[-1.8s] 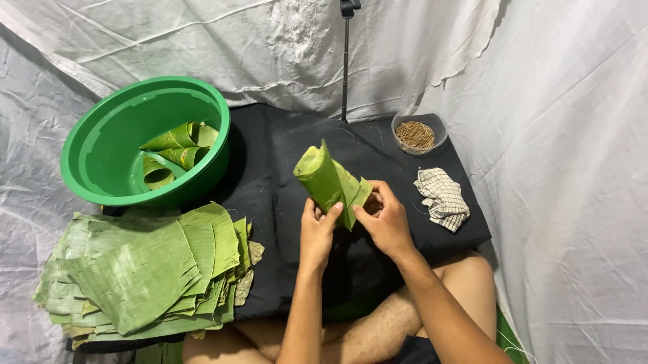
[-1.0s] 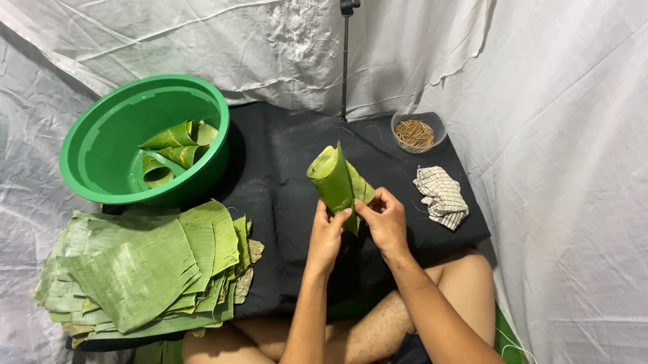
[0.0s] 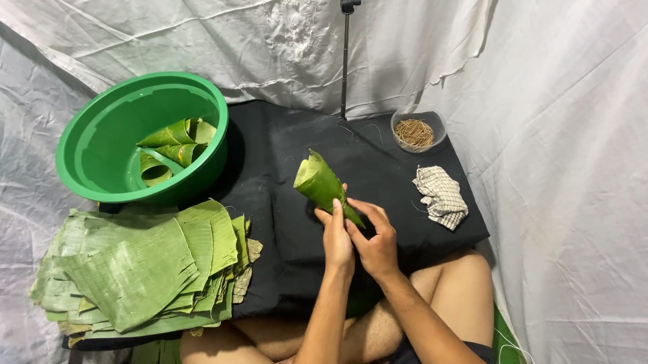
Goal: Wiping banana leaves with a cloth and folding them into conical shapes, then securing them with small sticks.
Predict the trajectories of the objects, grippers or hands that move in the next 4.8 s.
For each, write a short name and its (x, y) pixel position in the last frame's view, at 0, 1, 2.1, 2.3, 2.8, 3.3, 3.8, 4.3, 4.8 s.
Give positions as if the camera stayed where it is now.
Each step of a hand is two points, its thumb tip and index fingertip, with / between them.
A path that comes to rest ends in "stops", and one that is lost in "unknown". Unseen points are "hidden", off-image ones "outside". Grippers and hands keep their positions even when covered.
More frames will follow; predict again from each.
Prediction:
banana leaf cone: (324, 187) (326, 196) (351, 199) (359, 186) (379, 149) (388, 149) (392, 148) (373, 151) (316, 189)
small wooden stick: hidden hidden hidden hidden hidden hidden (417, 128) (402, 141) (342, 197)
left hand: (338, 187)/(316, 197) (346, 208)/(333, 204) (373, 214)/(360, 207) (379, 200)/(366, 194) (395, 159)/(381, 156) (401, 158)/(389, 155) (405, 156)/(393, 153) (394, 159)/(381, 155) (335, 198)/(323, 193)
right hand: (345, 223)/(348, 203) (369, 210)/(372, 186) (385, 209)/(383, 201) (393, 198)/(390, 192) (423, 129)/(419, 127) (415, 131)/(419, 136) (418, 129)/(416, 132) (408, 149)/(408, 144) (351, 195)/(351, 193)

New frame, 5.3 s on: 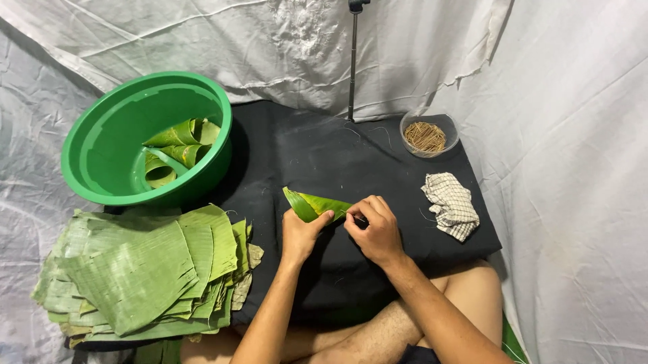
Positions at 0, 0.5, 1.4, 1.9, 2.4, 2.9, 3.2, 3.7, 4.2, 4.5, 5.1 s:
banana leaf cone: (316, 205) (314, 206) (313, 208) (311, 208) (311, 208) (313, 208) (313, 207) (315, 204) (321, 178) (328, 188) (334, 189)
left hand: (333, 216)/(322, 208) (335, 217)/(322, 208) (332, 213)/(320, 208) (329, 211)/(318, 206) (331, 213)/(318, 206) (332, 213)/(319, 206) (335, 218)/(321, 206) (328, 215)/(315, 203) (333, 206)/(313, 185) (328, 205)/(319, 192) (331, 202)/(329, 197)
right hand: (350, 215)/(350, 216) (346, 214)/(345, 212) (346, 214)/(344, 212) (344, 215)/(343, 212) (343, 215)/(341, 211) (345, 214)/(347, 207) (346, 212)/(351, 206) (354, 208)/(349, 203) (348, 210)/(349, 200) stops

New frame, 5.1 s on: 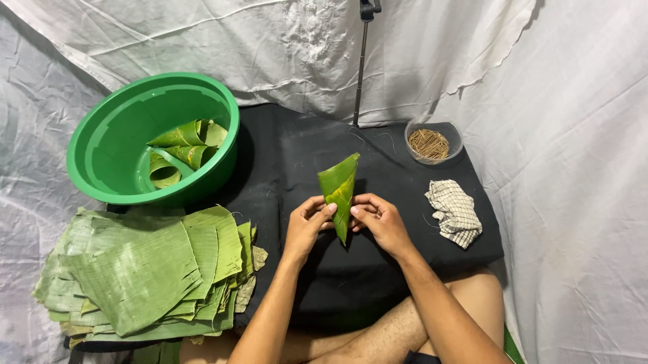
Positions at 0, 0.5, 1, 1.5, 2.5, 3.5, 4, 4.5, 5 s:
banana leaf cone: (339, 192) (340, 189) (338, 189) (338, 187) (336, 191) (343, 182) (337, 179) (330, 183) (339, 183)
left hand: (337, 205)/(334, 200) (329, 206)/(329, 200) (330, 213)/(324, 201) (345, 213)/(334, 198) (348, 219)/(336, 196) (346, 213)/(334, 191) (347, 212)/(335, 196) (343, 213)/(333, 193) (349, 218)/(342, 197)

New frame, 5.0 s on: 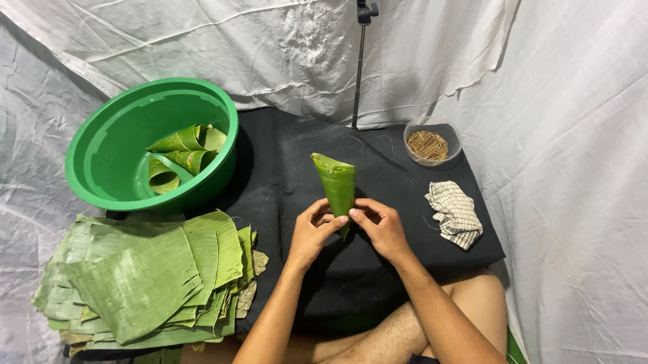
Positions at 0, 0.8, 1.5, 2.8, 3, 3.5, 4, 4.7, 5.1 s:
banana leaf cone: (337, 187) (351, 193) (352, 189) (344, 190) (343, 189) (318, 197) (329, 210) (346, 216) (348, 195)
left hand: (348, 222)/(340, 201) (321, 202)/(318, 193) (319, 201)/(313, 186) (318, 207)/(308, 188) (316, 204)/(304, 187) (310, 198)/(296, 187) (326, 204)/(320, 191) (355, 226)/(342, 203) (318, 200)/(304, 197)
right hand: (348, 212)/(352, 204) (367, 203)/(376, 181) (370, 198)/(373, 185) (369, 200)/(370, 196) (366, 202)/(367, 199) (345, 222)/(346, 216) (346, 219)/(348, 209) (351, 216)/(353, 207) (362, 204)/(366, 196)

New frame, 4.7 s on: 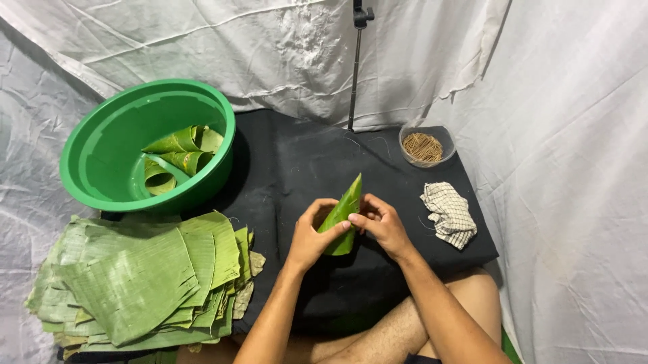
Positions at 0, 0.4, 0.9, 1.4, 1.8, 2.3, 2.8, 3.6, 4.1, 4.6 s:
banana leaf cone: (343, 216) (346, 196) (329, 207) (318, 208) (314, 207) (304, 207) (306, 206) (309, 207) stops
left hand: (352, 226)/(340, 203) (316, 201)/(302, 197) (348, 223)/(333, 211) (335, 213)/(328, 214) (334, 213)/(324, 210) (320, 207)/(310, 208) (326, 211)/(308, 209) (331, 214)/(318, 211) (334, 215)/(320, 213) (326, 213)/(319, 221)
right hand: (349, 216)/(350, 207) (359, 205)/(363, 197) (348, 214)/(355, 210) (351, 211)/(356, 208) (347, 216)/(349, 213) (351, 220)/(354, 218) (353, 218)/(348, 207) (351, 209)/(347, 211) stops

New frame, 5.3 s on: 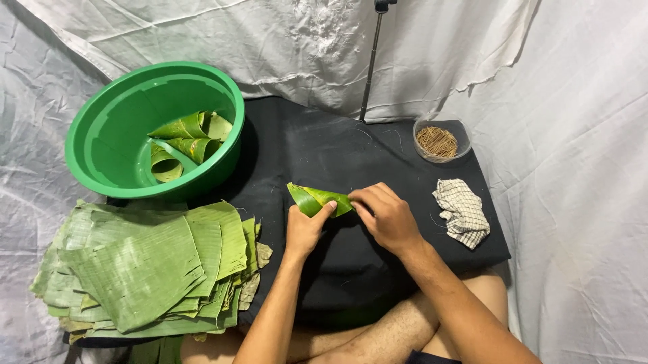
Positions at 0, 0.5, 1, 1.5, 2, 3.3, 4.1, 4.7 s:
banana leaf cone: (319, 200) (323, 201) (331, 186) (327, 181) (331, 184) (336, 187) (328, 194) (235, 130)
left hand: (337, 204)/(328, 210) (344, 212)/(332, 206) (337, 200)/(308, 180) (330, 196)/(324, 187) (323, 192)/(325, 186) (352, 217)/(336, 194) (339, 222)/(315, 196) (241, 173)/(204, 132)
right hand: (355, 201)/(349, 196) (359, 204)/(359, 189) (371, 198)/(369, 189) (347, 217)/(354, 198) (347, 217)/(353, 202) (349, 217)/(348, 203) (344, 221)/(342, 202) (259, 162)/(246, 138)

